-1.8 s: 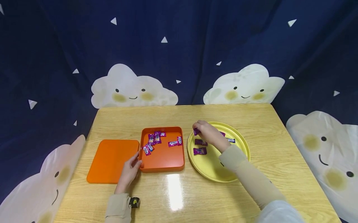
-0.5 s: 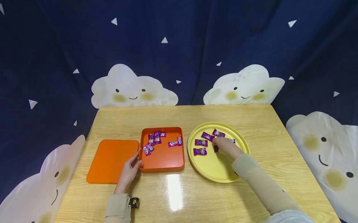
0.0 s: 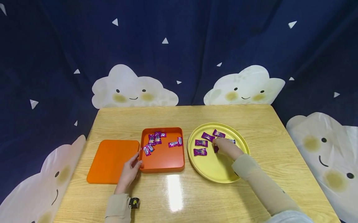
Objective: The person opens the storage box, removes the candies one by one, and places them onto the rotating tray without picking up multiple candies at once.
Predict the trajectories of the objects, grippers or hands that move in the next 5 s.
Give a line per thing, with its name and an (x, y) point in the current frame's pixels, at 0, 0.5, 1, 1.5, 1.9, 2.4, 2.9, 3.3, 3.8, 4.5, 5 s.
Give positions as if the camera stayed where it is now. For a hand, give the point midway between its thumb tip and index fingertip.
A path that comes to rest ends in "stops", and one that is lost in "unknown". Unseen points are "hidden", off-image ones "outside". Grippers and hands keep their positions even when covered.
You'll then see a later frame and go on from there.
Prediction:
right hand: (217, 149) (205, 132) (185, 130) (171, 136) (167, 138) (169, 143) (168, 142) (168, 143) (168, 143) (166, 142) (167, 133)

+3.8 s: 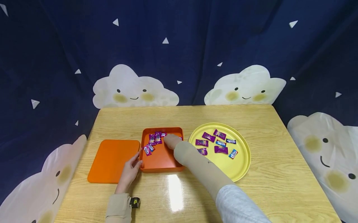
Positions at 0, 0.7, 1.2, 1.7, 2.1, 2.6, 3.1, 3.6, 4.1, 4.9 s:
pink and white wrapped candy: hidden hidden hidden (181, 133) (194, 143) (197, 157) (199, 162) stops
right hand: (168, 143) (167, 142) (167, 133) (184, 132) (195, 143) (201, 156) (202, 161) (201, 160) (194, 146) (174, 133)

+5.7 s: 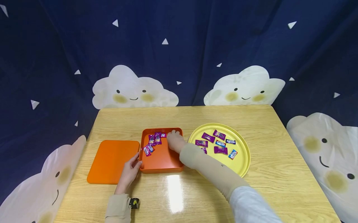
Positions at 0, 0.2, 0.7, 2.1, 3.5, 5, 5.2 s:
right hand: (172, 140) (174, 140) (173, 139) (172, 143) (168, 137) (166, 136) (169, 135)

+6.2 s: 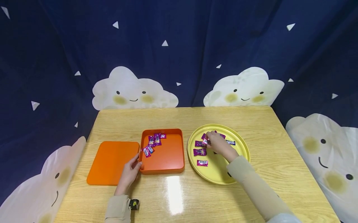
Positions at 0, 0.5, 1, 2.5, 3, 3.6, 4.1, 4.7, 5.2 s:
pink and white wrapped candy: (206, 142) (209, 151) (211, 155) stops
right hand: (208, 143) (212, 152) (213, 154) (193, 131) (167, 129) (154, 137) (155, 140) (157, 142) (158, 142)

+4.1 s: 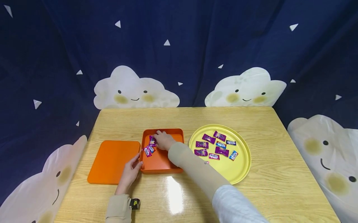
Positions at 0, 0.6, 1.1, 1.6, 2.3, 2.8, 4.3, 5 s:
purple wrapped candy: (156, 142) hidden hidden hidden hidden hidden (222, 145) (226, 158)
right hand: (156, 140) (158, 142) (159, 142) (159, 143) (160, 138) (165, 135) (221, 142) (225, 158)

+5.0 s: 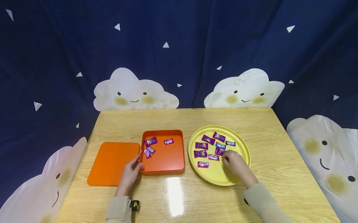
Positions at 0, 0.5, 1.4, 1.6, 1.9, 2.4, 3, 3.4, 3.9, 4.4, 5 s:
right hand: (225, 158) (221, 166) (211, 142) (201, 134) (186, 129) (168, 134) (164, 141) stops

